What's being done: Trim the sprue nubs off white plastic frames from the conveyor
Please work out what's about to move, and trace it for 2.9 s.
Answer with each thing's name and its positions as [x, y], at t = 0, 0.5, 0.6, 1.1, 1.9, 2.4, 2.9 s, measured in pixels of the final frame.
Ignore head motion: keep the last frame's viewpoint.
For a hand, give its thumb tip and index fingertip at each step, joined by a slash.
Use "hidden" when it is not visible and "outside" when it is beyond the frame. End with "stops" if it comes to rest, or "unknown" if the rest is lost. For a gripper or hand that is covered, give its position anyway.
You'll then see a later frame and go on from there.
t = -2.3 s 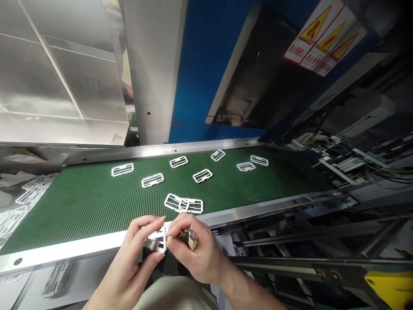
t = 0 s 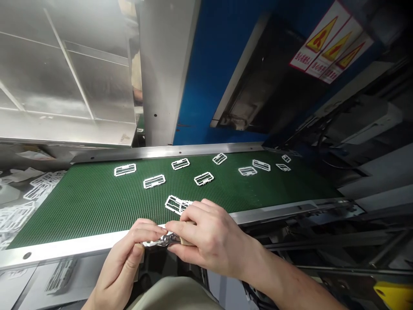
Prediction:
small cutting pliers: [174, 239] [175, 237] [180, 233] [179, 249] [194, 227] [177, 233] [182, 248]
pair of white plastic frames: [156, 242] [155, 242] [155, 241] [153, 247] [157, 237] [146, 247] [151, 267]
left hand: [138, 243]/[159, 241] [138, 241]/[158, 240] [137, 241]/[157, 241] [140, 241]/[156, 248] [141, 244]/[128, 235] [125, 267]/[119, 246] [98, 307]/[112, 285]
right hand: [166, 245]/[170, 232] [169, 239]/[168, 235] [171, 238]/[165, 233] [160, 258]/[164, 248] [178, 226]/[181, 230] [165, 234]/[168, 242] [161, 254]/[168, 262]

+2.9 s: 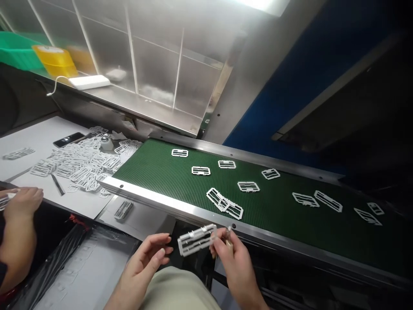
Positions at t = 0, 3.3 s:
left hand: [158, 245]/[163, 237] outside

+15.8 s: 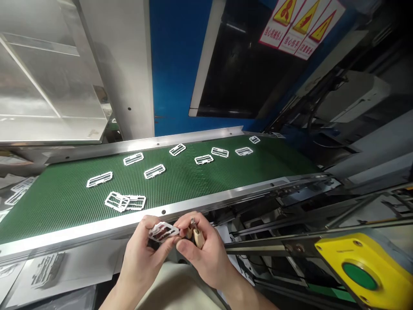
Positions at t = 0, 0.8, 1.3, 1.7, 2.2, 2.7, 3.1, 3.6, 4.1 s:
small cutting pliers: [196, 233] [197, 254] [192, 243] [186, 243] [181, 244] [177, 247] [183, 251] [171, 256] [169, 255]
white plastic frame: [164, 232] [165, 249] [159, 244] [161, 242] [157, 244] [154, 248] [155, 256] [153, 258] [153, 259]
left hand: [171, 232]/[162, 232] [166, 258]/[168, 228] [161, 251]/[164, 225] [161, 249]/[164, 224] [160, 249]/[161, 226] [155, 256]/[160, 230] [139, 259]/[163, 252] [142, 265]/[163, 256] [142, 264]/[162, 257]
right hand: [178, 238]/[180, 229] [174, 254]/[177, 250] [181, 256]/[180, 235] [177, 250]/[178, 233] [177, 243]/[174, 232] [169, 257]/[170, 239] [170, 270]/[173, 241] [164, 264]/[169, 244] [164, 258]/[171, 245]

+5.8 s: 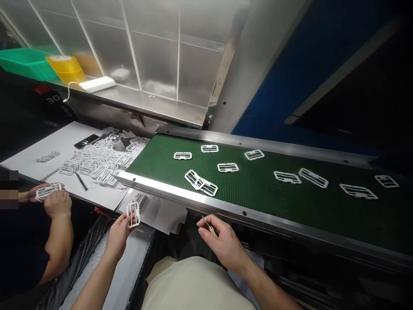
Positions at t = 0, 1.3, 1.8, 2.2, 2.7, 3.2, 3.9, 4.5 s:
small cutting pliers: [210, 228] [240, 257] [271, 268] [293, 260] [311, 288] [306, 283] [287, 261] [279, 261]
white plastic frame: [183, 156] [183, 156] [182, 154] [224, 206] [253, 242] [251, 241] [243, 243] [239, 243]
right hand: [201, 228]/[199, 228] [243, 246]/[230, 251] [262, 262]/[246, 260] [268, 243]/[268, 244] [276, 254]/[283, 255] [276, 257]/[281, 260] [273, 269]/[276, 238] [269, 257]/[274, 246]

